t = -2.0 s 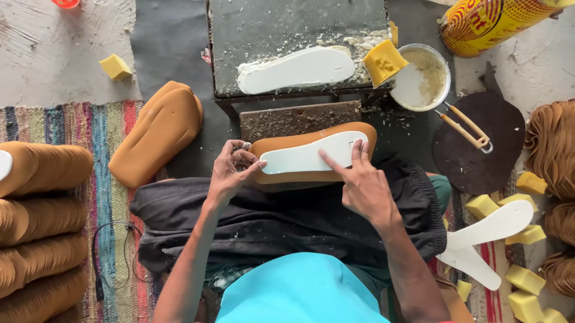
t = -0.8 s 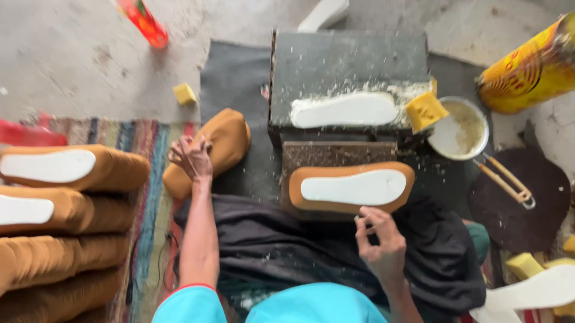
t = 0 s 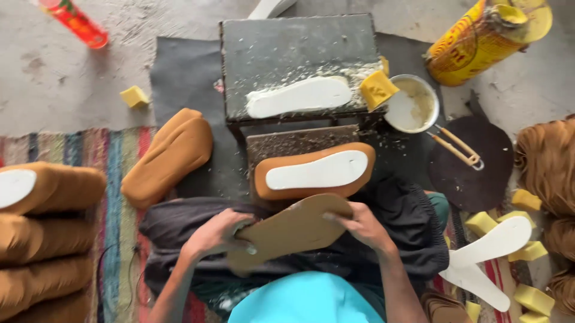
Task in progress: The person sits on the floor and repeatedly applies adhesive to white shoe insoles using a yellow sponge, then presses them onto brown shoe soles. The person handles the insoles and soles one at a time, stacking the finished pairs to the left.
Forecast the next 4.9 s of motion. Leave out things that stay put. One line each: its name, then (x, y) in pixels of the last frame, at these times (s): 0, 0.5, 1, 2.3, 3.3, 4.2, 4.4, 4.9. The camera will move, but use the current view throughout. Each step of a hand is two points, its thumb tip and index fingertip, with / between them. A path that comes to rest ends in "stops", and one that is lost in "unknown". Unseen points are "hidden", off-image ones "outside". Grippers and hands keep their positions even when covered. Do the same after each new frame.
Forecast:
yellow glue sponge: (378, 90) (378, 90) (378, 90) (349, 77) (307, 109) (377, 92) stops
brown shoe sole: (289, 231) (316, 170) (306, 172) stops
white insole: (300, 97) (300, 97) (300, 97) (288, 96) (294, 93) (294, 98) (299, 87) (284, 180)
left hand: (254, 247)/(263, 214) (260, 175)/(255, 164) (256, 130)/(250, 119) (252, 125)/(251, 116) (254, 110)/(262, 89) (261, 106)/(260, 105) (255, 85)/(256, 77) (225, 176)/(226, 166)
right hand: (327, 219)/(322, 205) (355, 161)/(362, 157) (378, 103)/(403, 90) (341, 93)/(341, 81) (304, 132)/(300, 107) (353, 147)/(366, 132) (362, 137)/(377, 124) (338, 158)/(344, 148)

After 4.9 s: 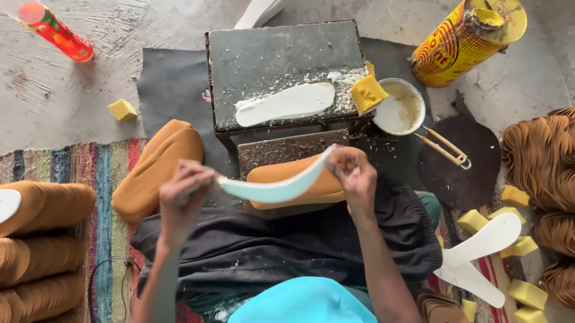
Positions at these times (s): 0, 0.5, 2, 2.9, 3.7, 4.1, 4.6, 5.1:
yellow glue sponge: (368, 94) (368, 94) (368, 94) (368, 94) (368, 94) (368, 94) (368, 94) (396, 94)
white insole: (279, 187) (304, 182) (304, 181) (304, 181) hidden hidden hidden hidden
brown shoe sole: (155, 168) (155, 168) (155, 168) (157, 165) (307, 179) (303, 181) (295, 182) (295, 182)
left hand: (218, 186)/(219, 176) (256, 187)/(241, 171) (224, 168)/(220, 159) (163, 154)/(160, 150) (257, 179)/(251, 167) (249, 186)/(245, 176) (236, 171)/(231, 161) (228, 141)/(237, 130)
right hand: (331, 163)/(336, 152) (349, 170)/(360, 162) (376, 187)/(376, 168) (362, 208)/(369, 208) (348, 162)/(354, 160) (341, 165)/(352, 161) (381, 172)/(387, 175) (391, 110)/(404, 91)

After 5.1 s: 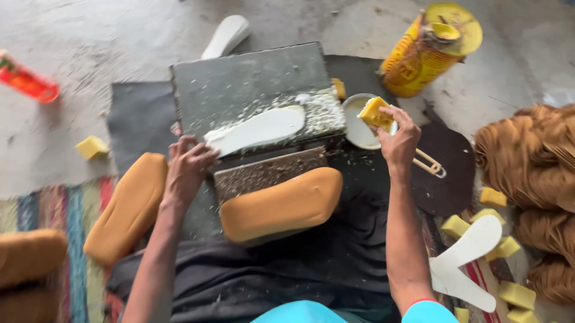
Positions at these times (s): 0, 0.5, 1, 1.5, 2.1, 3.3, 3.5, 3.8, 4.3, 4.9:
yellow glue sponge: (375, 112) (314, 107) (215, 126) (241, 126) (269, 122) (297, 108) (246, 132) (220, 178) (308, 123) (329, 118)
white insole: (256, 130) (261, 129) (255, 134) (258, 138) (251, 133) (260, 135) (256, 141) (277, 128) (260, 130) (253, 138)
left hand: (211, 166)/(219, 155) (214, 164)/(225, 149) (215, 162)/(223, 149) (227, 168)/(227, 154) (216, 165)/(224, 152) (220, 154)/(214, 149) (288, 110)/(297, 78) (278, 117)/(308, 86) (194, 146)/(196, 122) (211, 151)/(215, 148)
right hand: (372, 127)/(383, 107) (322, 124)/(320, 102) (231, 123)/(215, 128) (253, 136)/(237, 124) (289, 139)/(281, 124) (302, 115)/(303, 102) (265, 141)/(266, 123) (221, 179)/(227, 155) (323, 143)/(329, 120) (388, 205)/(391, 198)

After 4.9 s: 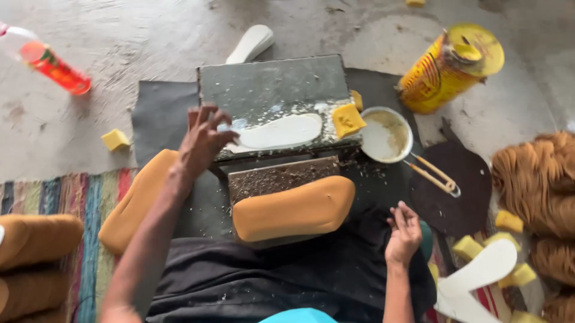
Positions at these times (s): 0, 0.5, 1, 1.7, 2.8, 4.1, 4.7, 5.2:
white insole: (274, 133) (315, 115) (293, 221) (302, 198) (303, 195) (302, 209) stops
brown shoe sole: (137, 199) (137, 199) (137, 199) (137, 199) (137, 199) (157, 181) (309, 194) (225, 234)
left hand: (233, 141)/(237, 140) (255, 116)/(253, 108) (240, 226)/(228, 198) (257, 202)/(242, 189) (259, 200)/(243, 188) (148, 177)/(139, 176) (299, 207)/(318, 190) (214, 243)/(244, 214)
right hand: (400, 212)/(403, 206) (361, 148)/(383, 127) (345, 218)/(350, 209) (347, 181)/(362, 171) (340, 223)/(312, 189) (333, 205)/(347, 190) (337, 210)/(345, 190) (319, 235)/(347, 199)

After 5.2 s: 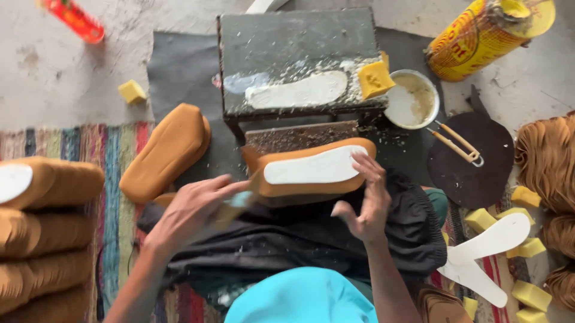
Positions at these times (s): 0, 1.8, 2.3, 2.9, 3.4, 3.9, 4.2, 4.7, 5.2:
brown shoe sole: (229, 197) (302, 168) stops
stack of white insoles: hidden hidden hidden hidden (330, 128) (315, 81) (315, 68) (319, 83) (306, 85)
left hand: (219, 210)/(248, 181) (174, 176)/(163, 174) (175, 173)/(160, 169) (296, 195)/(285, 176) (319, 166)/(304, 138) (266, 109)/(285, 48) (267, 105)/(266, 37) (282, 117)/(279, 36) (292, 105)/(286, 48)

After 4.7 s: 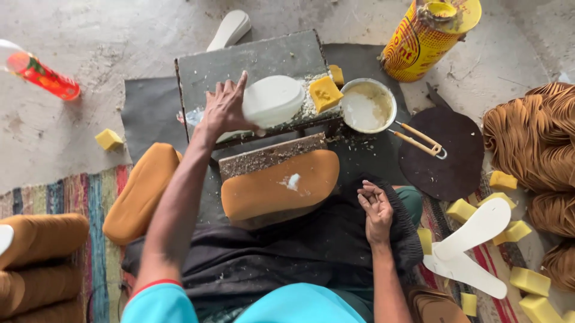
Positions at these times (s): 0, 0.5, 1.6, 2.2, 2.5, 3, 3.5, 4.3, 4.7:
yellow glue sponge: (325, 94) (325, 94) (359, 110) (240, 89) (295, 78) (254, 99) (270, 120) (273, 83) (283, 85)
stack of white insoles: (261, 103) (259, 106) (242, 98) (226, 98) (222, 98) (228, 102) stops
white insole: hidden hidden hidden hidden hidden hidden (261, 101) (176, 119) (233, 165)
left hand: (256, 138)/(244, 68) (267, 127)/(254, 77) (210, 140)/(215, 128) (205, 134)/(215, 121) (210, 132)/(215, 122) (258, 82)/(259, 64) (231, 105)/(236, 85) (133, 147)/(128, 135) (161, 185)/(159, 173)
right hand: (361, 197)/(366, 186) (362, 196)/(365, 186) (369, 119)/(364, 107) (247, 113)/(245, 98) (291, 99)/(293, 86) (272, 109)/(270, 89) (268, 142)/(264, 116) (280, 106)/(280, 77) (289, 132)/(292, 116)

